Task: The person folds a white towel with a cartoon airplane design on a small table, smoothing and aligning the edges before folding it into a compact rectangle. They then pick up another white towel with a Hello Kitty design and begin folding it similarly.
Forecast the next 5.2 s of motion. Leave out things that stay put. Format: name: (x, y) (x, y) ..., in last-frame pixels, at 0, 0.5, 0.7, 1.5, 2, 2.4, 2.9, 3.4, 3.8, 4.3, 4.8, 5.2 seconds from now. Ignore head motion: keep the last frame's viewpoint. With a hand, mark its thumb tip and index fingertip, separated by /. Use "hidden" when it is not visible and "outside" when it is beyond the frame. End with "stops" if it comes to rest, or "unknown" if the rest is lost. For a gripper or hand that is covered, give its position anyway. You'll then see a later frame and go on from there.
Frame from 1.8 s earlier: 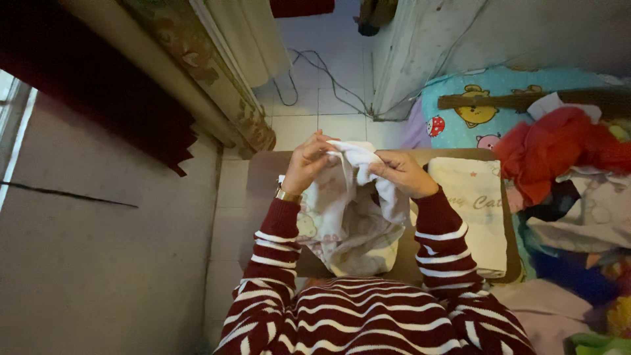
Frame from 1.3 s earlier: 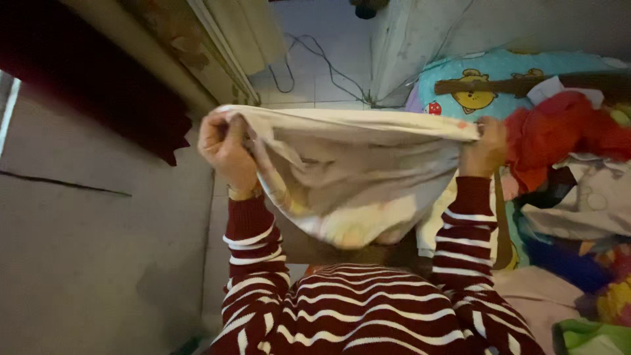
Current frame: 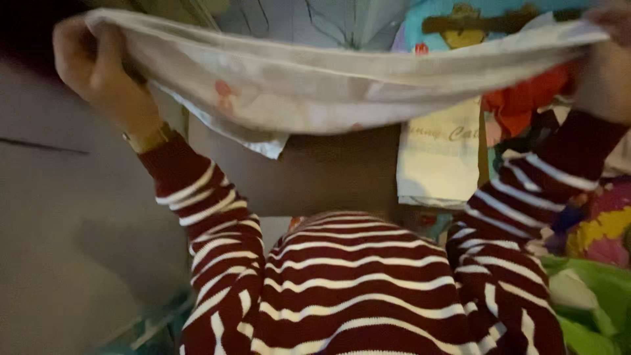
white Hello Kitty towel: (340, 89) (364, 154) (368, 168) (329, 108) (316, 91) (322, 78) (341, 78) outside (344, 143) (329, 134) (331, 133) (393, 140)
left hand: (95, 22)/(102, 28) (201, 129)/(206, 121) (332, 136)/(340, 125) (299, 54)/(302, 42) (227, 12)/(224, 3) (224, 6)/outside (249, 2)/outside outside (256, 192)/(267, 180) (246, 171)/(254, 152) (335, 193)/(346, 139) (309, 126)/(318, 124)

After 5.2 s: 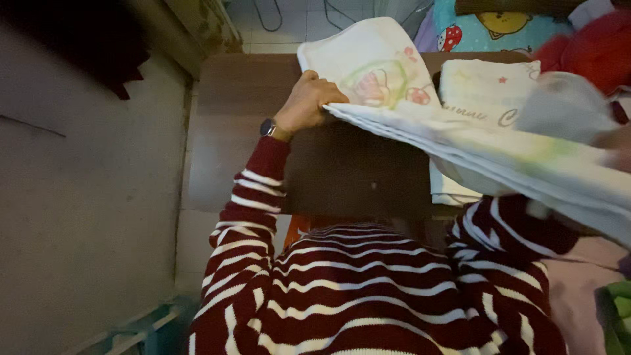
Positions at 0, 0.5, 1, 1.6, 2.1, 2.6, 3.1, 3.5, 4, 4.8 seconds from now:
white Hello Kitty towel: (424, 123) (407, 41) (378, 157) (379, 157) (383, 159) (388, 110) (382, 118) (380, 120) (387, 119) (391, 118)
left hand: (334, 109)/(343, 106) outside (252, 139)/(244, 124) (265, 108)/(221, 91) (268, 114)/(235, 101) (258, 74)/(229, 52) (309, 170)/(312, 160) (294, 148)/(300, 144) (299, 140)/(304, 136) (288, 166)/(285, 165)
right hand: (535, 133)/(547, 105) (557, 133)/(561, 109) (523, 158)/(510, 146) (491, 129)/(538, 95) (492, 124)/(505, 117) (522, 78)/(541, 54) (456, 175)/(449, 155) (472, 174)/(477, 149) (466, 146)/(469, 138) (334, 179)/(323, 164)

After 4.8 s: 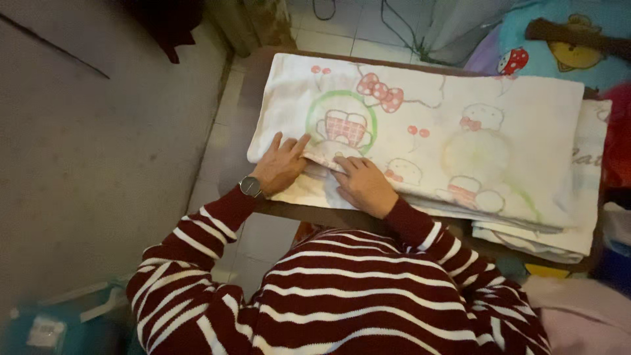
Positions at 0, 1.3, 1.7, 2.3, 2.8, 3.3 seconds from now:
white Hello Kitty towel: (414, 138) (409, 148) (404, 144) (416, 151) (422, 151) (405, 140)
folded white towel with lettering: (589, 173) (589, 173) (589, 173) (589, 173) (595, 181) (601, 160)
left hand: (298, 167)/(295, 165) (325, 206)/(318, 193) (358, 207)/(364, 195) (397, 200)/(405, 187) (419, 210)/(443, 183) (387, 146)/(403, 130)
right hand: (342, 190)/(334, 172) (502, 184)/(526, 176) (530, 211)/(557, 216) (574, 211)/(582, 213) (570, 206)/(591, 212) (563, 168)/(592, 169)

